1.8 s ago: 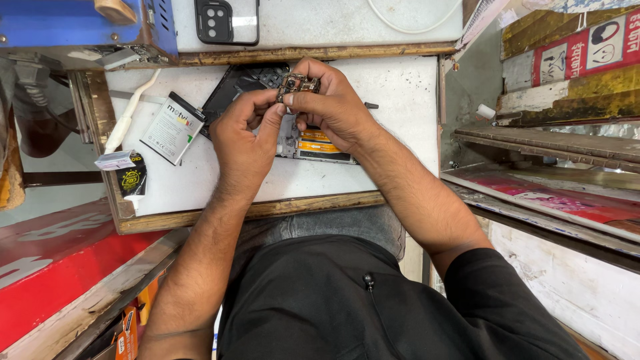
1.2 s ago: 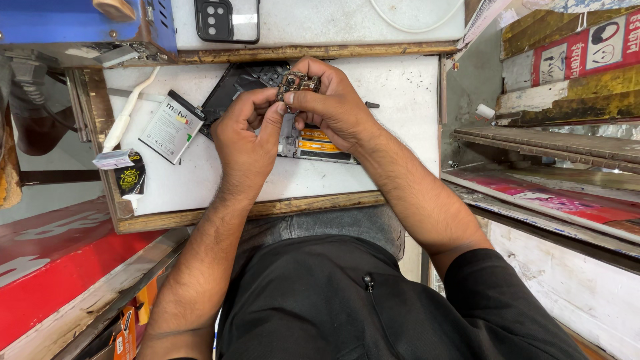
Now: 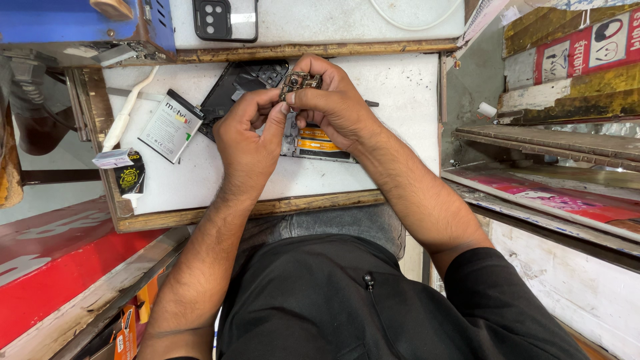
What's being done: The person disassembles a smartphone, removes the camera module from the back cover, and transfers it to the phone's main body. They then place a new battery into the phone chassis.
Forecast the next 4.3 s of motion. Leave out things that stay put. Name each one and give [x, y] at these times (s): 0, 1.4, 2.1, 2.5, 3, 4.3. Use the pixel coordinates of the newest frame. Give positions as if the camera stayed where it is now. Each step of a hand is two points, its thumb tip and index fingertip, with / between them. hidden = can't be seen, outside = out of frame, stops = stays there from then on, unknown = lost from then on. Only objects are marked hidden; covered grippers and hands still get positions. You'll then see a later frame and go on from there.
small phone motherboard: [300, 83] [252, 70] [257, 66] [244, 57] [234, 22] [117, 59]
left hand: [286, 103]/[283, 93] [235, 72]/[231, 57] [233, 61]/[235, 59] [199, 99]/[195, 89] [228, 88]/[235, 77] [91, 81]/[86, 63]
right hand: [290, 96]/[298, 86] [247, 73]/[240, 42] [255, 67]/[250, 42] [241, 52]/[238, 29] [232, 17]/outside [112, 61]/[115, 41]

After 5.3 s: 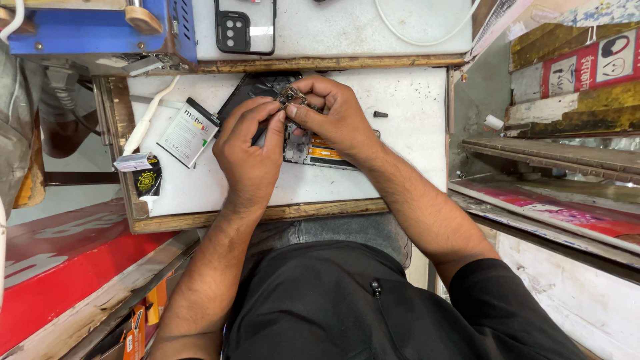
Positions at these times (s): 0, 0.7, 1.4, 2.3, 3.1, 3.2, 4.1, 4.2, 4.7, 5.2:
small phone motherboard: [292, 99] [294, 105] [292, 122] [290, 118] [292, 108] [292, 107] [292, 114] [294, 114] [300, 116] [303, 118]
left hand: [280, 114]/[274, 104] [273, 160]/[269, 150] [272, 129]/[270, 119] [251, 135]/[242, 132] [277, 161]/[272, 157] [275, 158]/[269, 156] [278, 118]/[273, 113] [280, 117]/[275, 112] [285, 121]/[282, 113] [289, 125]/[285, 118]
right hand: [292, 108]/[286, 96] [299, 110]/[291, 80] [287, 129]/[276, 85] [291, 120]/[279, 83] [295, 112]/[284, 82] [296, 110]/[285, 80] [291, 115]/[283, 94] [291, 116]/[283, 95] [294, 117]/[288, 103] [297, 120]/[293, 107]

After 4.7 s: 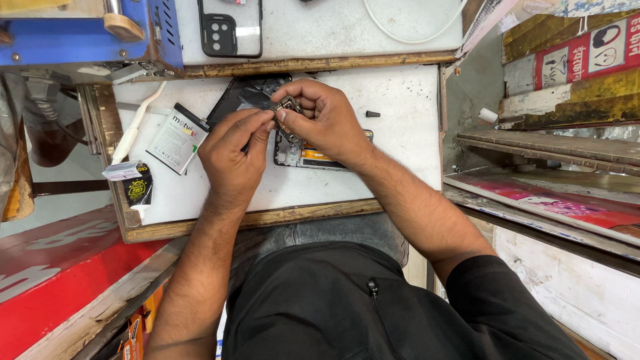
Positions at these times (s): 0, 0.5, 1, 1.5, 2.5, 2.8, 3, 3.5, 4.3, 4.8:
small phone motherboard: [287, 113] [291, 115] [288, 112] [288, 109] [295, 96] [282, 116] [284, 114] [279, 125] stops
left hand: [272, 119]/[268, 110] [276, 123]/[271, 116] [251, 115]/[246, 104] [221, 119]/[215, 108] [240, 121]/[238, 118] [260, 113]/[262, 109] [267, 110]/[269, 105] [244, 117]/[238, 109] [269, 123]/[263, 113] [264, 120]/[265, 108]
right hand: [281, 114]/[275, 100] [285, 117]/[281, 104] [286, 109]/[277, 90] [294, 111]/[285, 80] [301, 94]/[291, 70] [287, 113]/[274, 92] [288, 112]/[273, 91] [289, 121]/[269, 101] [285, 122]/[268, 99] [280, 123]/[272, 94]

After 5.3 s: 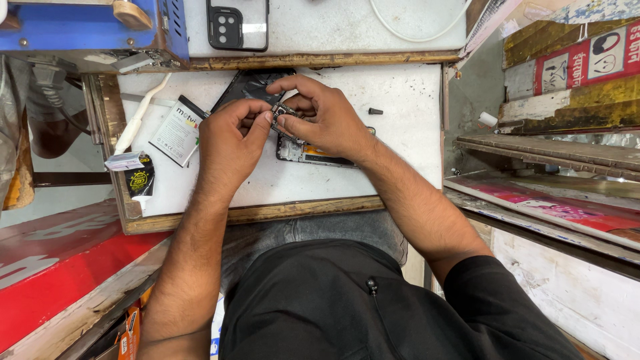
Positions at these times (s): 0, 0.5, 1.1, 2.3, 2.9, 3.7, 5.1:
small phone motherboard: [283, 118] [282, 128] [278, 126] [251, 124] [291, 94] [265, 150] [275, 168]
phone chassis with orange flex cables: [316, 154] [316, 154] [316, 154] [326, 116] [319, 127] [323, 121] [314, 117]
left hand: [269, 115]/[269, 111] [269, 122]/[269, 103] [276, 148]/[259, 116] [260, 146]/[234, 120] [283, 117]/[268, 81] [266, 168]/[252, 139] [255, 151]/[247, 147]
right hand: [279, 120]/[273, 90] [292, 128]/[272, 78] [297, 98]/[285, 57] [350, 111]/[344, 107] [338, 122]/[330, 105] [348, 121]/[345, 85] [325, 144]/[309, 138]

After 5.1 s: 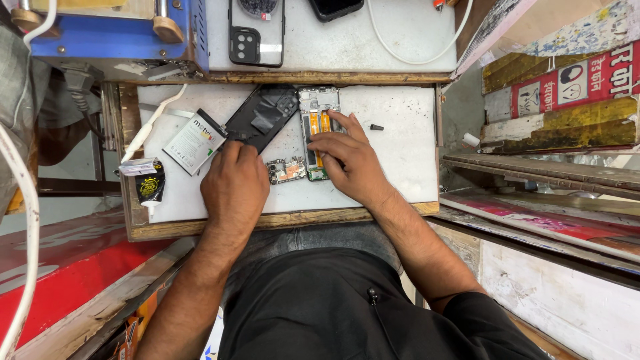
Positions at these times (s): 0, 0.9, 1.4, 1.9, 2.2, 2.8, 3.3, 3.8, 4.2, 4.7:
phone chassis with orange flex cables: [320, 128] [333, 112] stops
black phone midframe: [262, 117] [262, 117] [263, 127] [257, 135] [251, 135] [252, 136] [261, 144] [265, 140] [272, 137] [264, 126]
white phone battery: [195, 142] [174, 140] [190, 144] stops
left hand: [259, 160]/[252, 156] [227, 132]/[216, 121] [258, 176]/[243, 144] [257, 183]/[246, 148] [258, 185]/[247, 147] [266, 177]/[248, 143] [248, 128]/[243, 126] [248, 129]/[242, 125] [258, 182]/[246, 172] [224, 157]/[217, 159]
right hand: [326, 155]/[312, 149] [314, 157]/[308, 149] [322, 157]/[311, 150] [285, 145]/[276, 138] [285, 140]/[276, 134] [284, 142]/[276, 133] [285, 150]/[279, 145] [285, 150]/[276, 149] [279, 149]/[271, 143] [276, 153]/[275, 141]

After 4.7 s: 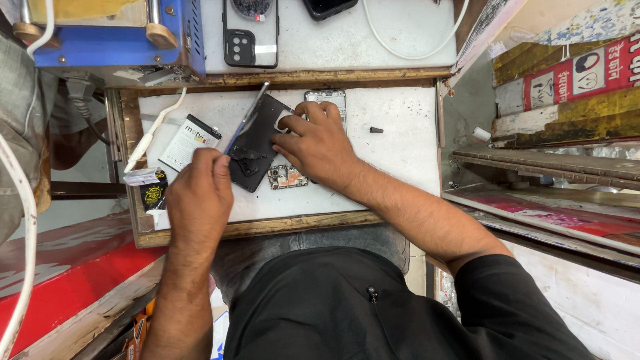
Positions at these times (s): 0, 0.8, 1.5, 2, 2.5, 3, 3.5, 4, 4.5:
small phone motherboard: [287, 177] [287, 177] [289, 177] [266, 167] [265, 152] [261, 145] [270, 127] [279, 107] hidden
black phone midframe: [245, 122] [204, 114] [319, 113] [337, 106] [321, 123] [299, 146] [294, 147] [295, 147] [296, 155]
left hand: [224, 155]/[217, 158] [170, 154]/[178, 156] [283, 200]/[272, 165] [257, 177]/[248, 158] [249, 160]/[249, 139] [261, 150]/[263, 131] [262, 146]/[262, 118] [261, 141]/[258, 117] [265, 139]/[260, 121]
right hand: [277, 151]/[276, 138] [280, 139]/[273, 126] [339, 70]/[322, 78] [359, 61]/[345, 77] [337, 82]/[323, 92] [309, 111]/[285, 113] [302, 117]/[292, 132] [293, 123]/[288, 108] [296, 121]/[292, 107]

